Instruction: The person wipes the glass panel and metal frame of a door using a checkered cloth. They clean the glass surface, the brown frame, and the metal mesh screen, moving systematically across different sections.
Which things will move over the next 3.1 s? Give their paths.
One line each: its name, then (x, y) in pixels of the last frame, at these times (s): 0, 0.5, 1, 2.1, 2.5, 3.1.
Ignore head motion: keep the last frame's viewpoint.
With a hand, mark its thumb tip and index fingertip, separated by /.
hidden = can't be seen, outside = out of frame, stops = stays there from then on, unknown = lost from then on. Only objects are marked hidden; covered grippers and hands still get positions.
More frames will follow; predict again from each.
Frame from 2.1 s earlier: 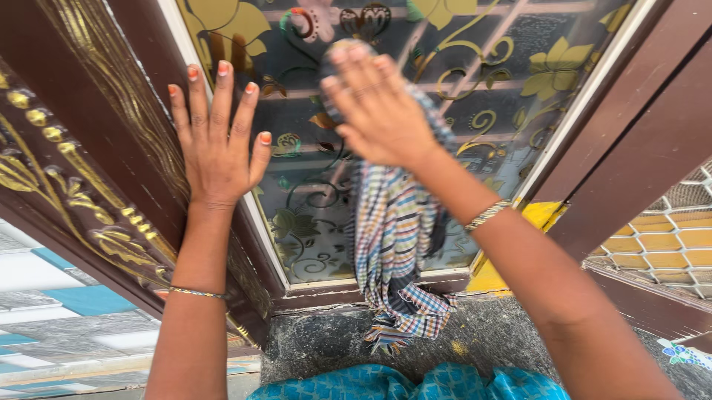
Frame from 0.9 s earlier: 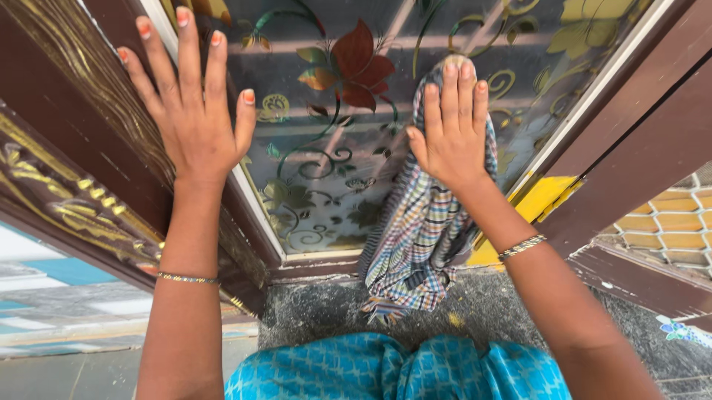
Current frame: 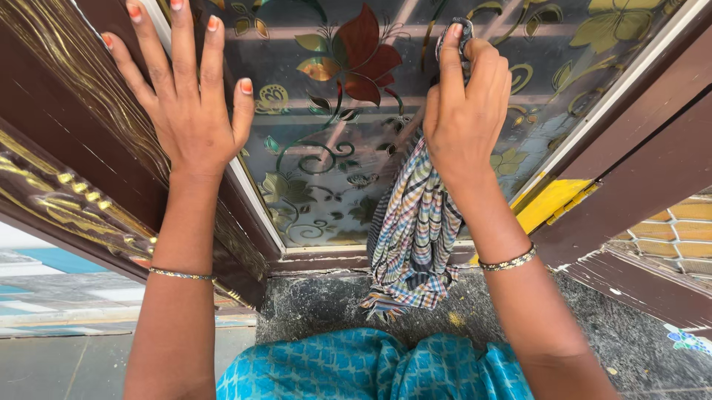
checkered cloth: (416, 206) (414, 213) (421, 233) (426, 229) (431, 228) (434, 225)
left hand: (243, 80)/(216, 20) (243, 81)/(219, 29) (319, 72)/(260, 12) (413, 15)/outside (383, 67)/(302, 22) (249, 139)/(192, 110)
right hand: (449, 84)/(455, 36) (438, 83)/(445, 31) (451, 122)/(452, 77) (469, 126)/(480, 84) (471, 124)/(483, 82) (473, 115)/(498, 75)

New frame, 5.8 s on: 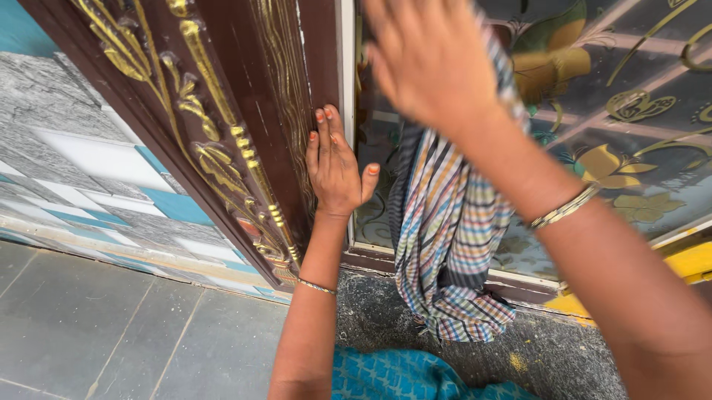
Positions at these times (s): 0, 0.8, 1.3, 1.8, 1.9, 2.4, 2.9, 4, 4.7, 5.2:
checkered cloth: (451, 194) (436, 261) (502, 241) (500, 216) (485, 213) (436, 239) (435, 246) (510, 247) (520, 247) (507, 237)
left hand: (371, 162)/(332, 129) (378, 185)/(350, 150) (362, 176)/(350, 146) (356, 171)/(358, 143) (353, 170)/(354, 140) (340, 164)/(334, 135) (341, 165)/(338, 134) (364, 166)/(344, 131) (383, 147)/(350, 118) (389, 147)/(357, 114)
right hand: (370, 53)/outside (393, 197)/(376, 170) (574, 150)/(623, 118) (568, 103)/(670, 60) (503, 92)/(578, 44) (359, 166)/(363, 130) (372, 191)/(360, 162) (580, 184)/(650, 163) (606, 185)/(664, 164) (531, 146)/(572, 108)

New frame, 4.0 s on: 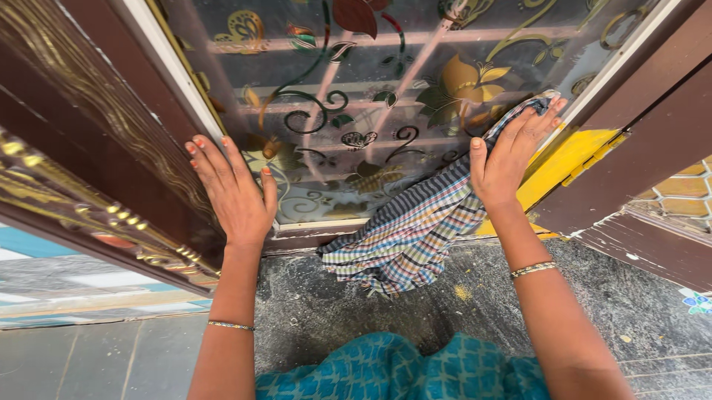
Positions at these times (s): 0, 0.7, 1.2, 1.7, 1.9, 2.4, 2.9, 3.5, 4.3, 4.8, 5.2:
checkered cloth: (428, 217) (436, 214) (420, 208) (446, 191) (456, 183) (460, 183) (464, 183) (470, 174) (529, 165) (486, 216) (467, 231)
left hand: (263, 169)/(223, 138) (275, 145)/(223, 123) (279, 143)/(228, 117) (275, 139)/(224, 108) (285, 134)/(233, 107) (316, 124)/(263, 90) (383, 132)/(346, 79) (421, 143)/(402, 89) (398, 141)/(369, 93) (331, 152)/(287, 117) (273, 175)/(226, 150)
right hand: (477, 138)/(531, 105) (500, 134)/(543, 102) (421, 111)/(447, 65) (476, 88)/(515, 45) (539, 56)/(602, 14) (535, 70)/(600, 32) (538, 65)/(606, 33) (553, 46)/(621, 4) outside (522, 116)/(591, 82) (525, 127)/(591, 99)

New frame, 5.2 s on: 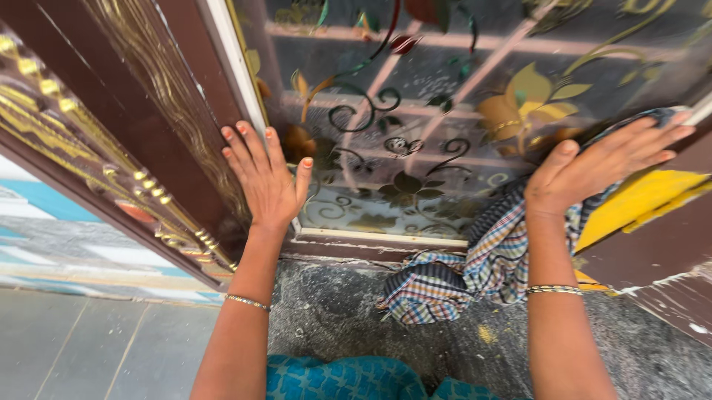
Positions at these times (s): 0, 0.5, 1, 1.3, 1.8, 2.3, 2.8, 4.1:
checkered cloth: (495, 244) (454, 234) (438, 226) (426, 236) (432, 249) (461, 281) (465, 270) (393, 228)
left hand: (307, 160)/(268, 127) (299, 152)/(263, 121) (303, 163)/(277, 128) (309, 175)/(290, 136) (306, 170)/(295, 140) (308, 179)/(294, 150) (312, 173)/(300, 146) (322, 191)/(300, 158)
right hand: (574, 145)/(651, 124) (457, 141)/(517, 106) (337, 183)/(355, 148) (326, 205)/(318, 187) (337, 233)/(313, 217) (444, 259)/(428, 229) (444, 228)/(446, 207) (335, 104)/(361, 54)

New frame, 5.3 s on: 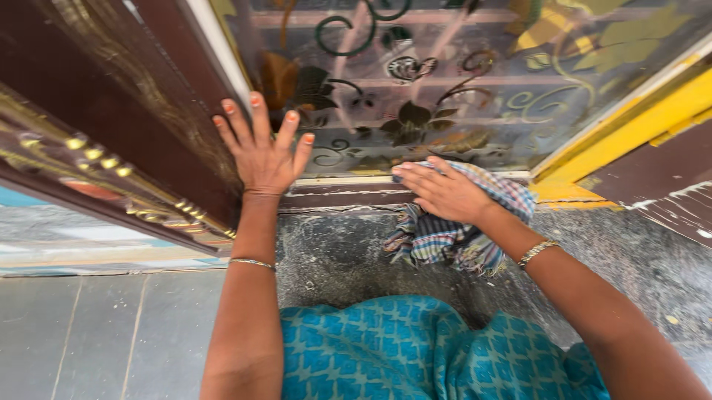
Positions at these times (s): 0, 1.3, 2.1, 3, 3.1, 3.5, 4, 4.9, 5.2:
checkered cloth: (467, 222) (482, 218) (424, 214) (473, 234) (474, 235) (473, 228) (500, 218) (503, 215) (538, 203)
left hand: (309, 134)/(293, 108) (271, 180)/(260, 168) (262, 182)/(273, 177) (322, 181)/(316, 187) (327, 180)/(321, 187) (338, 178)/(321, 193) (372, 178)/(334, 182) (503, 215)/(483, 165) (544, 214)/(521, 172)
right hand: (416, 201)/(400, 172) (446, 190)/(440, 176) (321, 196)/(309, 173) (530, 202)/(516, 183) (540, 206)/(530, 185) (536, 188)/(537, 179) (597, 156)/(608, 154) (543, 166)/(548, 176) (658, 132)/(643, 148)

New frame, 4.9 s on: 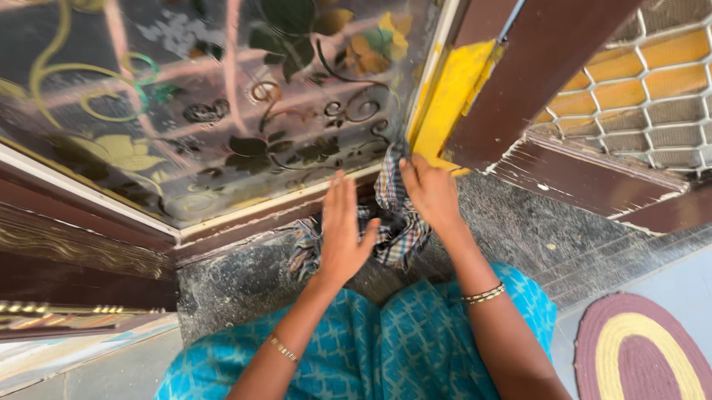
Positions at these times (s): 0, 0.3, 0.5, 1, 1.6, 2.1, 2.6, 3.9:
checkered cloth: (384, 217) (400, 202) (412, 201) (423, 217) (427, 214) (428, 213) (419, 212) (428, 212)
left hand: (378, 219)/(346, 178) (417, 206)/(388, 173) (423, 194)/(407, 176) (503, 145)/(500, 133) (506, 140)/(539, 88) (507, 143)/(531, 116) (502, 146)/(523, 119) (505, 127)/(507, 92)
right hand: (403, 164)/(411, 170) (468, 121)/(465, 135) (481, 143)/(516, 119) (497, 145)/(500, 114) (570, 129)/(582, 128) (554, 126)/(568, 115) (538, 124)/(557, 110) (521, 136)/(537, 100)

